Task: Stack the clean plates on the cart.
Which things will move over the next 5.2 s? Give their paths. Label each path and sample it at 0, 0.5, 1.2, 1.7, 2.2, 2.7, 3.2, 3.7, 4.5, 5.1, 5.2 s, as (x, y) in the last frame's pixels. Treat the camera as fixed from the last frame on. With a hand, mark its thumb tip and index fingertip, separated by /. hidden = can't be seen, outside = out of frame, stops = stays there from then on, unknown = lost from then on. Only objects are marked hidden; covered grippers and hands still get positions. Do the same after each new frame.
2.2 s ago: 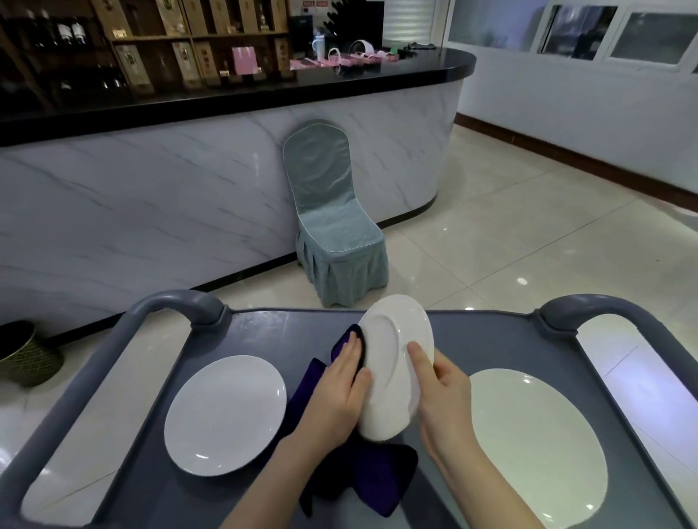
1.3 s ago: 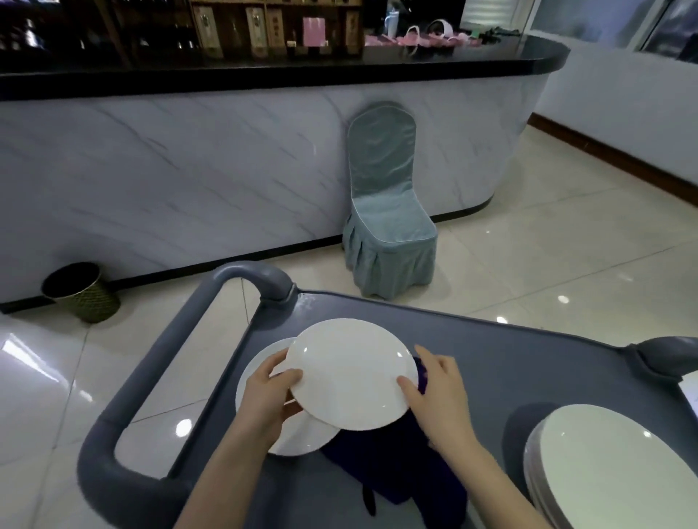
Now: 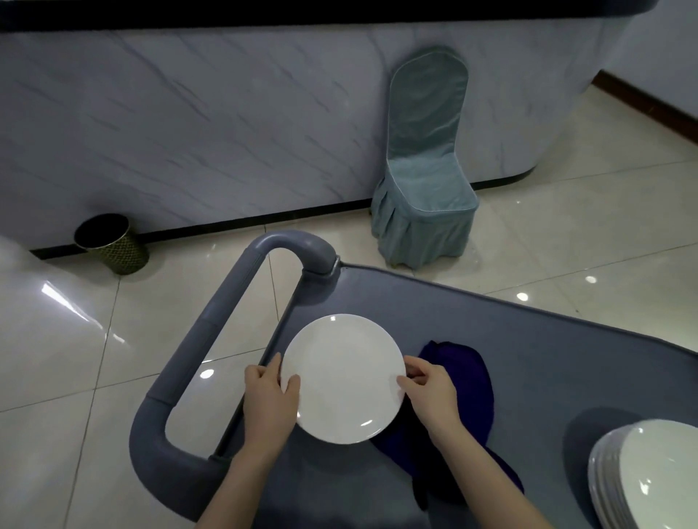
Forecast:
white plate: (665, 478) (665, 478) (610, 477) (596, 453) (546, 424) (546, 430) (525, 409) (534, 409) (592, 375) (580, 398) (562, 382)
purple cloth: (458, 414) (458, 414) (458, 414) (458, 414) (458, 414) (462, 439) (552, 440) (521, 456) (562, 442) (549, 435) (537, 445)
left hand: (291, 377)/(283, 357) (496, 403)/(503, 391) (635, 479)/(629, 449) (612, 462)/(606, 430) (489, 406)/(477, 379) (454, 382)/(454, 366) (614, 486)/(661, 491) (571, 465)/(574, 420) (618, 433)/(638, 387) (609, 407)/(616, 353) (582, 408)/(593, 359)
right hand: (402, 381)/(397, 363) (605, 429)/(597, 412) outside outside (692, 451)/(676, 427) (672, 439)/(651, 429) (637, 416)/(623, 418) (663, 427)/(646, 422) (666, 414)/(634, 421) (690, 406)/(688, 410) outside/(689, 407)

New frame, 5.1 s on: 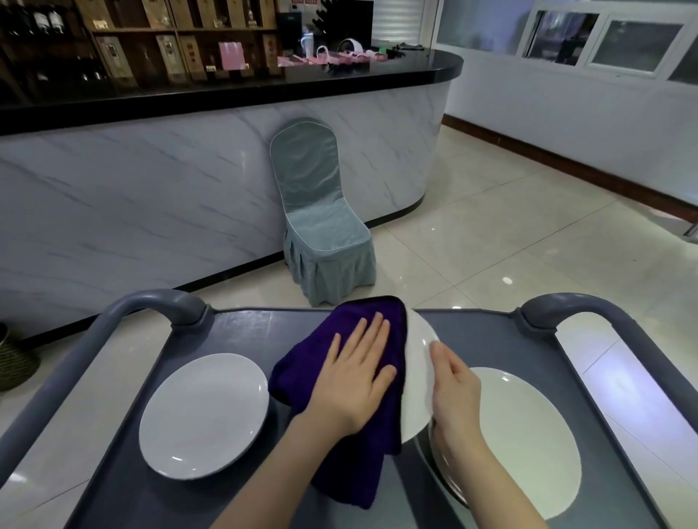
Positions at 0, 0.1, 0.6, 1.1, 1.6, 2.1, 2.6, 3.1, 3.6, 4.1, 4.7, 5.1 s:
white plate: (416, 371) (405, 363) (400, 369) (397, 374) (384, 405) (399, 400) (401, 390) (397, 390) (401, 416) (409, 422) (413, 420) (374, 367)
purple cloth: (344, 398) (340, 410) (338, 418) (331, 417) (326, 417) (321, 432) (323, 430) (327, 436) (326, 433) (331, 441) (343, 447) (332, 439)
left hand: (388, 363)/(387, 321) (374, 371)/(376, 330) (369, 366)/(369, 324) (370, 361)/(368, 319) (372, 333)/(371, 298) (349, 339)/(344, 350) (344, 332)/(346, 348) (343, 330)/(343, 347) (379, 341)/(365, 355) (381, 350)/(371, 359) (379, 353)/(368, 367) (313, 339)/(320, 364)
right hand: (431, 345)/(415, 346) (448, 334)/(430, 345) (443, 336)/(436, 345) (437, 341)/(424, 345) (404, 357)/(391, 349) (420, 331)/(407, 328) (418, 319)/(407, 320) (428, 321)/(416, 326) (408, 339)/(407, 350) (410, 344)/(417, 369) (396, 341)/(411, 367) (434, 346)/(423, 351)

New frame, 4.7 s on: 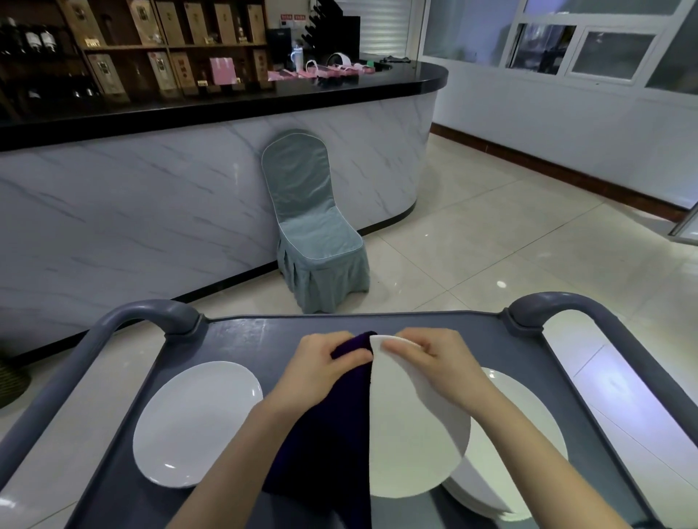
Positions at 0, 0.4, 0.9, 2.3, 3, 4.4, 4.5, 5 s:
white plate: (401, 417) (364, 368) (388, 400) (368, 372) (381, 420) (376, 399) (373, 381) (372, 417)
purple cloth: (329, 438) (322, 435) (313, 419) (301, 433) (298, 441) (302, 420) (300, 420) (296, 423)
left hand: (368, 353)/(357, 367) (303, 342)/(312, 366) (343, 343)/(343, 352) (308, 331)/(307, 356) (351, 352)/(339, 365) (343, 340)/(339, 351) (313, 334)/(316, 348) (351, 349)/(339, 361)
right hand: (383, 340)/(399, 365) (421, 344)/(410, 350) (389, 334)/(412, 359) (415, 317)/(415, 307) (367, 347)/(388, 370) (363, 330)/(392, 351) (387, 312)/(402, 341) (354, 341)/(387, 359)

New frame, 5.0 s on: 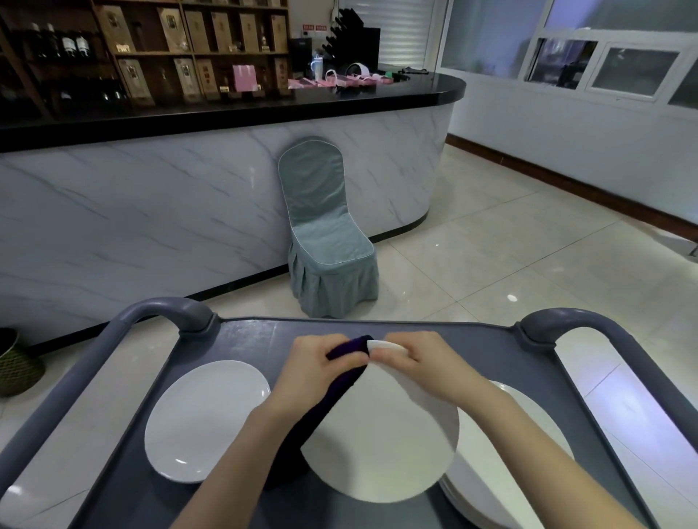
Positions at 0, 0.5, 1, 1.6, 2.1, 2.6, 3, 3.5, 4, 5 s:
white plate: (381, 423) (374, 389) (365, 356) (356, 365) (340, 345) (392, 368) (397, 378) (397, 397) (391, 402) (411, 344)
purple cloth: (305, 425) (301, 438) (332, 428) (291, 440) (337, 421) (314, 373) (324, 389) (328, 395) (320, 404) (320, 419)
left hand: (363, 355)/(350, 366) (315, 341)/(316, 362) (309, 356)/(320, 368) (296, 330)/(303, 350) (315, 310)/(341, 317) (367, 333)/(366, 292) (376, 352)/(382, 311) (380, 358)/(386, 317) (361, 370)/(369, 326) (389, 423)/(396, 376)
right hand: (366, 347)/(398, 366) (402, 334)/(398, 342) (424, 332)/(407, 354) (395, 396)/(371, 386) (356, 384)/(345, 352) (389, 346)/(372, 335) (396, 344)/(378, 338) (398, 360)/(390, 336) (422, 365)/(408, 346) (448, 332)/(440, 318)

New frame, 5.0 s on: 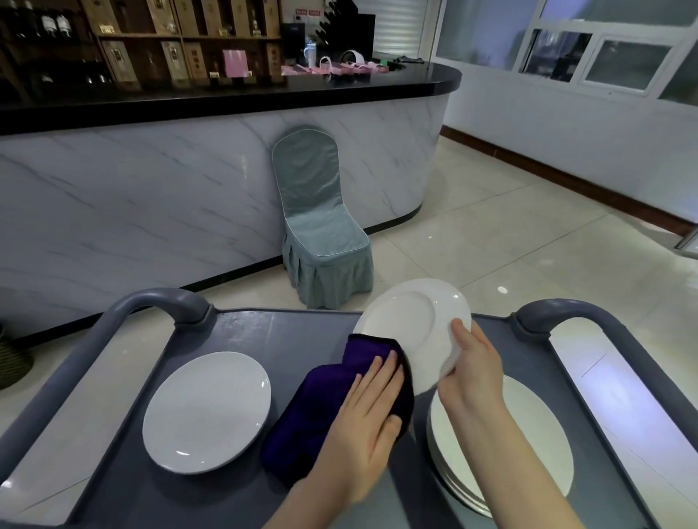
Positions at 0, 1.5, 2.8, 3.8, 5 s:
white plate: (413, 335) (392, 354) (310, 349) (210, 409) (204, 410)
purple cloth: (322, 409) (308, 418) (311, 425) (311, 425) (338, 428)
left hand: (392, 412)/(399, 366) (353, 377)/(355, 337) (266, 337)/(284, 338) (143, 417)/(144, 398) (301, 404)/(307, 392)
right hand: (450, 322)/(443, 308) (424, 335)/(413, 324) (331, 371)/(316, 350) (263, 399)/(257, 385) (370, 398)/(366, 381)

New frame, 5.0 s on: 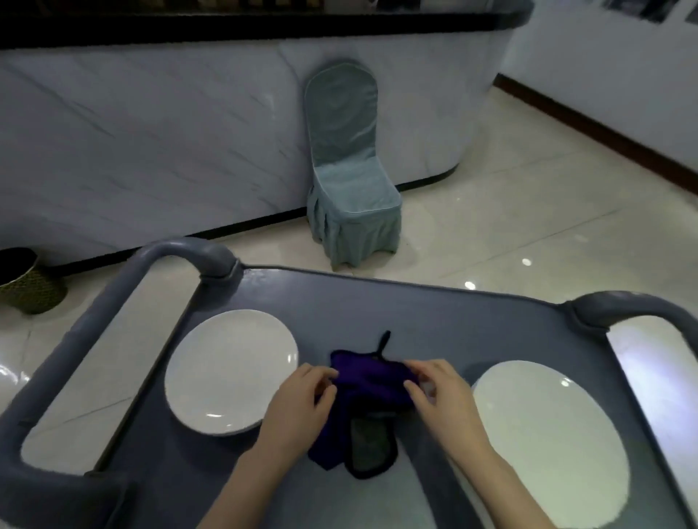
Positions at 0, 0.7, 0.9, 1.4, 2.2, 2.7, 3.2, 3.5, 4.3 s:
white plate: (549, 443) (494, 426) (493, 425) (490, 406) (460, 414) (446, 345) (435, 363) (418, 309) (433, 363)
purple cloth: (364, 404) (330, 404) (330, 404) (330, 404) (351, 406) (389, 392) (368, 378) (377, 395) (354, 390)
left hand: (332, 382)/(338, 369) (486, 431)/(484, 390) (485, 434)/(485, 392) (471, 410)/(472, 377) (355, 356)/(355, 366) (454, 425)/(477, 398) (420, 362)/(422, 317) (460, 410)/(476, 362) (413, 375)/(421, 328)
right hand: (407, 383)/(404, 364) (603, 476)/(608, 436) (606, 476)/(604, 438) (586, 431)/(585, 406) (546, 415)/(538, 396) (511, 374)/(487, 379) (514, 346)/(499, 349) (491, 364)/(475, 367) (525, 350)/(511, 355)

